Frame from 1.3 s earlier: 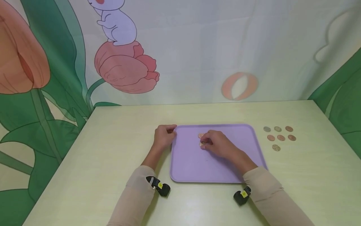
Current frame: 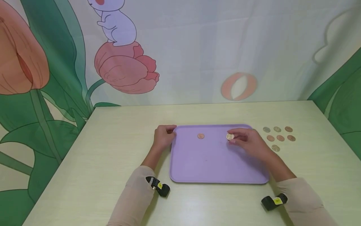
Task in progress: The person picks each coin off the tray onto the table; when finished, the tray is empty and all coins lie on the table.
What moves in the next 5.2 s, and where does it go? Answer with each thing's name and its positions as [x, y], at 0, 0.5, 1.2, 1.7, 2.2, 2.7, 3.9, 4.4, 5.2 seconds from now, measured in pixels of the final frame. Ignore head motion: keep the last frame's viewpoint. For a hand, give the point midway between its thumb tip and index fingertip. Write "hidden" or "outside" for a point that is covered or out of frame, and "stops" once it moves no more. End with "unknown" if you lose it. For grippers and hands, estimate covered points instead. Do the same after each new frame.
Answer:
gold coin: [230, 136] [275, 142] [287, 148] stops
copper coin: [201, 136] [201, 136] [201, 136] [201, 136] [201, 136] [201, 136] [201, 136] [206, 134] [242, 137]
right hand: [226, 136] [267, 139] [278, 144] [278, 143] [235, 139] [201, 136] [198, 135] [202, 133] [237, 136]

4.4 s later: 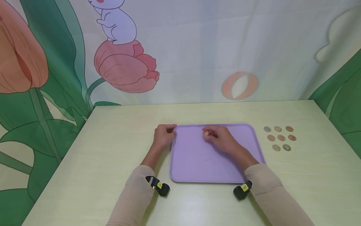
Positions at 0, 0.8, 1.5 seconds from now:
copper coin: [206, 133] [243, 136] [298, 148]
right hand: [203, 132] [238, 135] [288, 144]

